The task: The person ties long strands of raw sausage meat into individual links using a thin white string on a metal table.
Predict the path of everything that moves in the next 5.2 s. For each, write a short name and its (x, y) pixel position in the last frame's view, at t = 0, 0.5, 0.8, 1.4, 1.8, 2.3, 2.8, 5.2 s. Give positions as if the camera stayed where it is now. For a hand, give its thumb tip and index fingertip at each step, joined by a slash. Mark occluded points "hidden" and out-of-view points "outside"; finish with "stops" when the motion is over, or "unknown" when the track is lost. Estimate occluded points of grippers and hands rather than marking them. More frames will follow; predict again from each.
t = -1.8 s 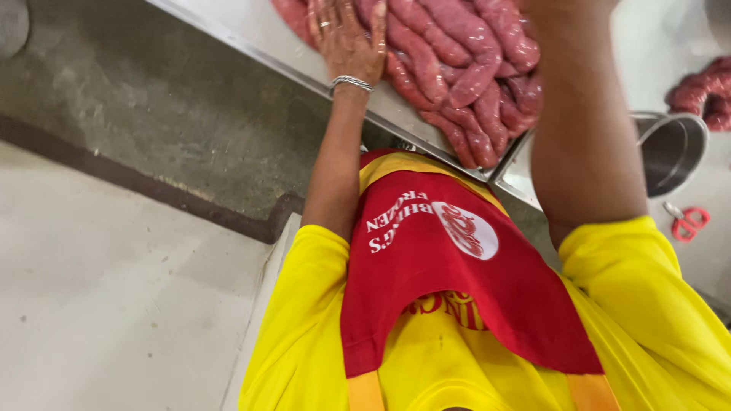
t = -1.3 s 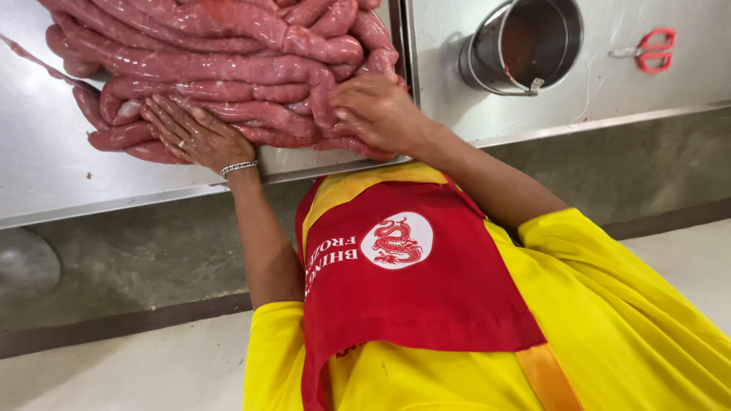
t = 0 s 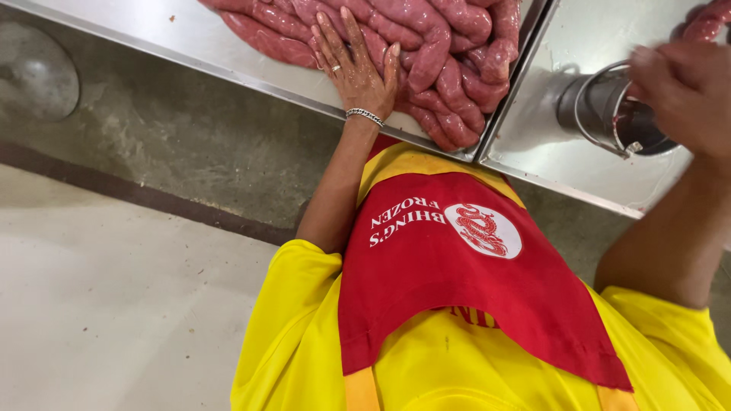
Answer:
small metal bucket: (611, 111) (611, 111) (611, 111) (611, 111) (611, 111) (611, 111) (645, 102) hidden
left hand: (397, 44)/(342, 11) (400, 50)/(354, 11) (400, 52)/(353, 17) (385, 53)/(350, 13) (368, 44)/(331, 6) (357, 49)/(314, 16) (381, 60)/(337, 24) (468, 90)/(459, 67)
right hand: (644, 54)/(639, 86) (467, 4)/(476, 3) outside (549, 89)/(574, 48) (604, 146)/(610, 137) (650, 124)/(654, 118) (650, 135)/(624, 127) outside

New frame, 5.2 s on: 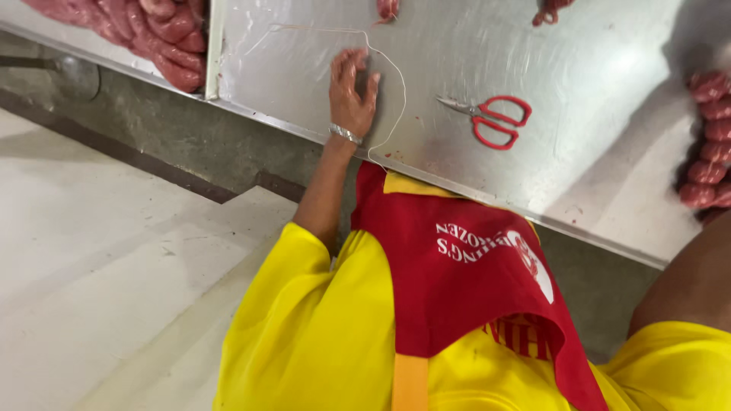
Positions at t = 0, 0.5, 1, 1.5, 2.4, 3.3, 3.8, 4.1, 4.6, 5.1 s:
thin white string: (375, 51) (375, 51) (375, 51) (295, 55) (373, 75) (510, 123) (540, 134) (527, 137) (509, 140) (488, 143)
long raw sausage strand: hidden hidden hidden hidden hidden hidden hidden hidden outside (237, 8)
left hand: (374, 75)/(362, 53) (254, 84)/(244, 73) (201, 51)/(180, 47) (216, 53)/(214, 54) (362, 134)/(363, 124) unknown

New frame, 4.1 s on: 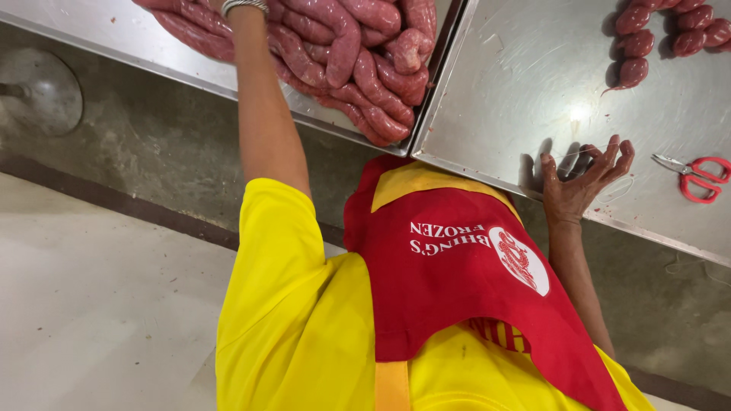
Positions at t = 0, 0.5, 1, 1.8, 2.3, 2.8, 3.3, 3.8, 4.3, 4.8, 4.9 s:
thin white string: (577, 153) (567, 155) (555, 158) hidden hidden (591, 190) (585, 188) (619, 191) (599, 179) (522, 155) (526, 158)
long raw sausage strand: hidden outside (361, 3) (364, 136) (390, 124) (384, 126) (395, 128) (387, 119) (384, 116) (395, 117) (394, 116)
right hand: (545, 160)/(615, 140) (546, 163)/(618, 146) (520, 162)/(597, 146) (614, 175)/(679, 167) (613, 178)/(621, 188) (569, 199)/(644, 205) (571, 195)/(641, 199) (614, 191)/(658, 176) (582, 188)/(635, 163) (523, 178)/(529, 157) (538, 174)/(541, 166)

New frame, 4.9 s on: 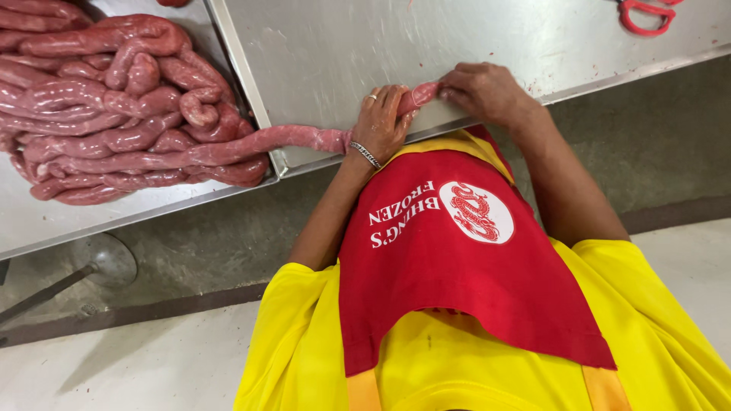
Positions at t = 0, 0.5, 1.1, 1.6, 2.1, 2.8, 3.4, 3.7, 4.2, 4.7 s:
thin white string: (422, 88) (451, 89) (489, 91) (470, 100) (470, 103) (499, 102) (506, 100) (504, 106) (506, 105) (532, 112)
long raw sausage strand: (274, 137) (285, 141) (286, 148) (289, 143) (294, 143) (291, 139) (290, 147) (288, 147) (285, 150) (284, 138)
left hand: (412, 116)/(406, 89) (424, 118)/(407, 98) (425, 108)/(416, 91) (463, 109)/(464, 65) (461, 101)/(464, 94) (443, 107)/(453, 103) (406, 82)/(417, 88) (397, 78)/(408, 83) (412, 84)/(422, 89) (416, 99)/(425, 104)
right hand: (444, 94)/(443, 85) (465, 82)/(462, 81) (468, 90)/(469, 88) (472, 95)/(471, 88) (476, 98)/(480, 92) (546, 59)/(542, 76) (624, 92)/(616, 92) (619, 113)/(617, 103) (609, 109)/(647, 81) (641, 107)/(633, 82)

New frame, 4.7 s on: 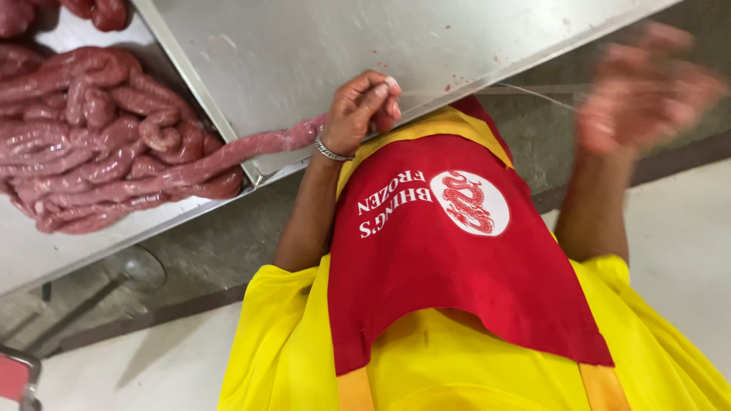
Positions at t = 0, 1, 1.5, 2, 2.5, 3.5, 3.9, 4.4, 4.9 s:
thin white string: (503, 88) (527, 85) (419, 78) (424, 74) (460, 94) (435, 90) (438, 86) (424, 86) (444, 94)
long raw sausage strand: (251, 146) (264, 153) (261, 144) (265, 151) (257, 150) (258, 143) (254, 136) (263, 146) (269, 147)
left hand: (382, 88)/(393, 93) (439, 76)/(437, 81) (419, 81)/(421, 61) (424, 102)/(413, 44) (397, 79)/(406, 85) (413, 87)/(420, 71) (398, 71)/(408, 73) (417, 78)/(422, 65) (439, 107)/(449, 94)
right hand: (620, 70)/(608, 43) (438, 134)/(450, 132) (422, 79)/(423, 76) (432, 64)/(433, 72) (529, 133)/(508, 131) (450, 91)/(458, 93) (469, 113)/(466, 102) (423, 102)/(418, 83) (449, 86)/(452, 80)

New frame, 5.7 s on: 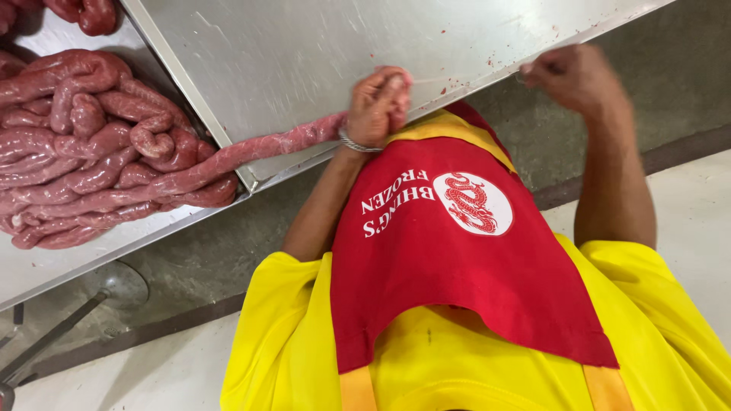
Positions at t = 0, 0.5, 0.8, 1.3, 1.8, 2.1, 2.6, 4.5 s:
thin white string: (457, 78) (427, 89) (434, 88) (437, 80) (461, 69) (493, 54) (438, 60) hidden
long raw sausage strand: (257, 147) (259, 140) (261, 143) (262, 143) (260, 146) (260, 146) (262, 142) (284, 142)
left hand: (397, 75)/(405, 79) (426, 70)/(431, 61) (430, 88)/(433, 63) (434, 102)/(439, 60) (393, 72)/(402, 73) (402, 82)/(390, 38) (383, 128)/(366, 91) (366, 132)/(347, 108)
right hand: (518, 71)/(521, 74) (424, 98)/(417, 78) (445, 64)/(444, 61) (448, 70)/(455, 66) (526, 65)/(533, 67) (618, 29)/(605, 38) (448, 107)/(453, 91) (524, 27)/outside

